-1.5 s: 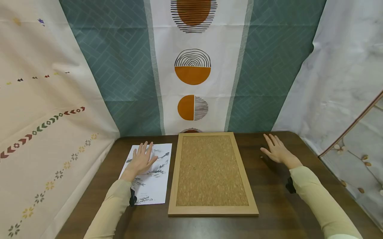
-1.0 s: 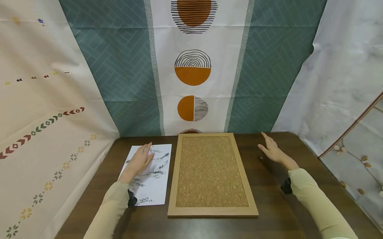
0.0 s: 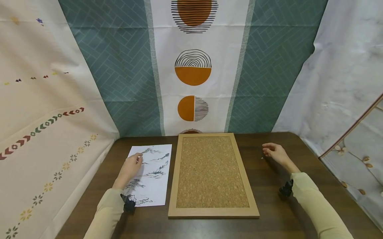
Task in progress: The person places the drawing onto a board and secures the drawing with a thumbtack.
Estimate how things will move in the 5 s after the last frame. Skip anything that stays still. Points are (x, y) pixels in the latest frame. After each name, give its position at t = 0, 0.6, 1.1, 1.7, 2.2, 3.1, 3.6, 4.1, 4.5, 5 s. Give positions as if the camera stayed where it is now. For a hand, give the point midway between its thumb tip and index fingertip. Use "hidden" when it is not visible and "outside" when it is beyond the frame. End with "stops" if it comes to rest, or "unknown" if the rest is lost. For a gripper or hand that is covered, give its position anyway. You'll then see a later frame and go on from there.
white paper with ink landscape drawing: (145, 173) (145, 173) (145, 173) (145, 174) (144, 172) (142, 172) (142, 168) (145, 167) (148, 166) (153, 165)
small metal thumbtack: (262, 158) (262, 158) (261, 159) (260, 159) (260, 157) (256, 156) (257, 153) (256, 152) (253, 152) (250, 150)
left hand: (140, 156) (129, 163) (124, 168) (125, 172) (120, 169) (118, 170) (118, 169) (122, 167) (125, 166) (133, 165)
right hand: (263, 147) (262, 158) (260, 159) (259, 157) (259, 156) (255, 156) (256, 152) (255, 150) (252, 149) (249, 148)

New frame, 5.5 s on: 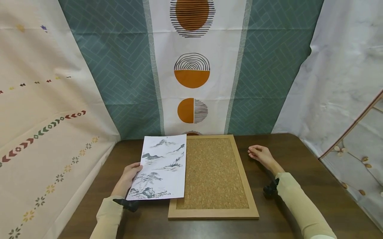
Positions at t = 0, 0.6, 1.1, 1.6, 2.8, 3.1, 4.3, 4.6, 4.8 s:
white paper with ink landscape drawing: (160, 165) (167, 165) (172, 164) (177, 164) (190, 165) (193, 165) (207, 166) stops
small metal thumbtack: (248, 151) (247, 150) (245, 149) (243, 148) (237, 146) (235, 146) (229, 144) (227, 143) (225, 143)
left hand: (140, 166) (147, 164) (151, 163) (155, 163) (166, 162) (169, 162) (182, 162) stops
right hand: (247, 149) (246, 148) (244, 147) (241, 146) (236, 144) (234, 144) (229, 144) (227, 143) (225, 143)

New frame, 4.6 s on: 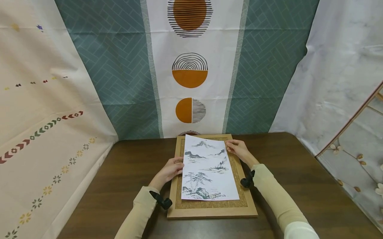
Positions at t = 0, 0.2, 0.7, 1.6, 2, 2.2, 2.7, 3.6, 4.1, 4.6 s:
small metal thumbtack: (226, 143) (224, 143) (221, 142) (216, 143) (215, 142) (214, 143) (212, 142) (209, 142) (207, 143) (205, 142)
left hand: (183, 162) (183, 162) (186, 160) (187, 169) stops
right hand: (225, 143) (223, 143) (220, 143) (216, 143) (214, 143) (213, 143) (212, 142) (208, 143) (206, 142) (205, 142)

